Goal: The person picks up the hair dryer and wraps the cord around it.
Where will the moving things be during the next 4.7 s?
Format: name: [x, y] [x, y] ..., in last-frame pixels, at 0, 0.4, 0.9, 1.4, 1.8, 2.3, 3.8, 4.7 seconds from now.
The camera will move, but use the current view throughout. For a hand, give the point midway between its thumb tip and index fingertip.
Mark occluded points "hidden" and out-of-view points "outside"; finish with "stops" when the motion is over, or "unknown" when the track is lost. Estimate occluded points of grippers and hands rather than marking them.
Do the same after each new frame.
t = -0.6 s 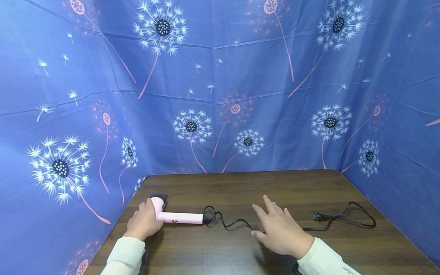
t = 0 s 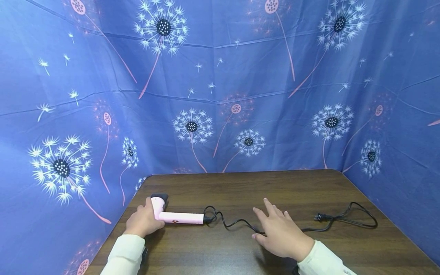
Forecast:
pink hair dryer with black cord: [170, 217] [170, 217] [170, 218] [172, 211] [173, 205] [181, 196] [202, 181] [199, 181]
left hand: [156, 213] [156, 213] [155, 213] [158, 209] [161, 202] [169, 192] [188, 175] [189, 175]
right hand: [257, 225] [255, 226] [254, 220] [256, 217] [255, 215] [253, 204] [249, 183] [250, 183]

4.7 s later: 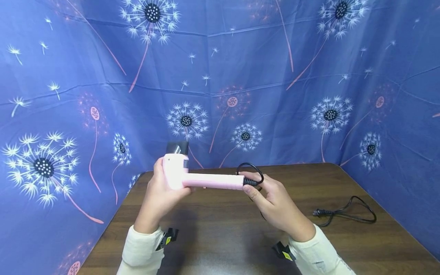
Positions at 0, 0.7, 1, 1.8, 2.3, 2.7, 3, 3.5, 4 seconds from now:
pink hair dryer with black cord: [192, 180] [188, 173] [183, 170] [180, 170] [182, 170] [181, 170] [185, 173] [191, 176] [188, 175]
left hand: [183, 173] [173, 167] [167, 165] [164, 164] [165, 165] [164, 165] [169, 166] stops
right hand: [246, 181] [247, 185] [246, 192] [249, 194] [245, 200] [248, 201] [252, 189] [255, 184] [246, 193]

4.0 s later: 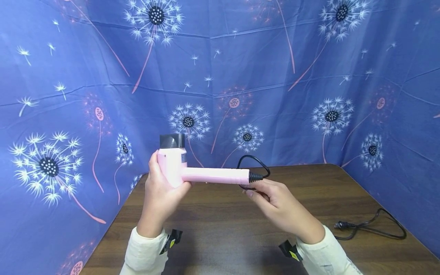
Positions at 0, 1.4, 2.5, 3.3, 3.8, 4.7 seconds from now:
pink hair dryer with black cord: [192, 174] [190, 173] [192, 177] [197, 181] [198, 184] [201, 187]
left hand: [175, 167] [173, 167] [176, 167] [181, 169] [185, 171] [188, 173]
right hand: [249, 193] [248, 205] [249, 209] [251, 210] [254, 209] [260, 201]

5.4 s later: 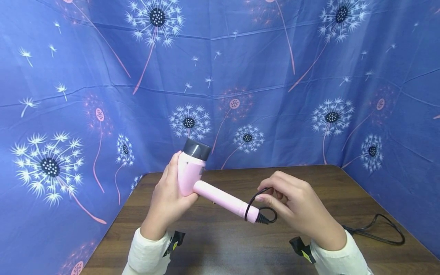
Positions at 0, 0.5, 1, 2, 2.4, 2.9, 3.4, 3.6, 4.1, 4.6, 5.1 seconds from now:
pink hair dryer with black cord: [203, 189] [203, 189] [202, 189] [203, 189] [203, 188] [203, 188] [202, 187] [200, 185] [197, 182] [196, 180] [191, 176]
left hand: [191, 174] [192, 174] [191, 174] [192, 174] [192, 173] [191, 173] [192, 173] [191, 172] [186, 169] [184, 168] [181, 166]
right hand: [262, 197] [264, 191] [265, 188] [265, 185] [266, 186] [266, 185] [265, 187] [262, 192] [261, 215] [254, 207] [250, 211]

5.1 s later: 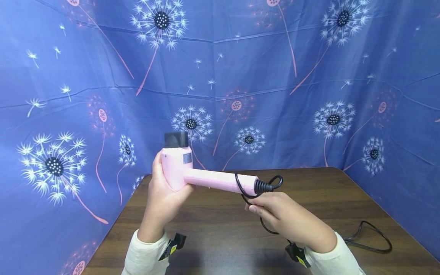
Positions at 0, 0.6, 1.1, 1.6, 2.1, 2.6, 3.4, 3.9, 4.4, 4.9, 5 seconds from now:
pink hair dryer with black cord: [194, 176] [187, 171] [182, 169] [183, 169] [185, 170] [183, 169] [187, 171] [190, 172] [192, 174] [196, 175] [196, 176]
left hand: [184, 167] [175, 164] [170, 162] [169, 162] [170, 163] [167, 164] [169, 164] [172, 165] [174, 165] [178, 166] [179, 166]
right hand: [252, 212] [249, 215] [247, 219] [252, 227] [251, 231] [251, 235] [252, 241] [252, 234] [255, 234] [259, 227] [260, 225]

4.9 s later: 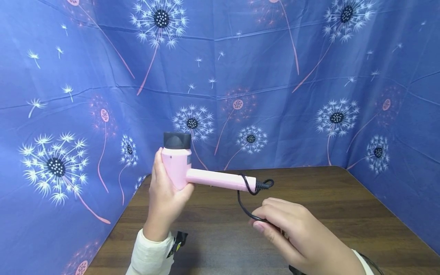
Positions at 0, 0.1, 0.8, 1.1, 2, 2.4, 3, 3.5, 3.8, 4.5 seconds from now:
pink hair dryer with black cord: [196, 176] [197, 177] [199, 180] [201, 181] [203, 185] [205, 186] [206, 188] stops
left hand: [179, 166] [179, 166] [182, 168] [184, 168] [187, 170] [189, 170] [191, 171] [192, 171] stops
right hand: [260, 229] [260, 226] [265, 211] [269, 205] [280, 193] [281, 192] [280, 190] [280, 189] [280, 188] [280, 185]

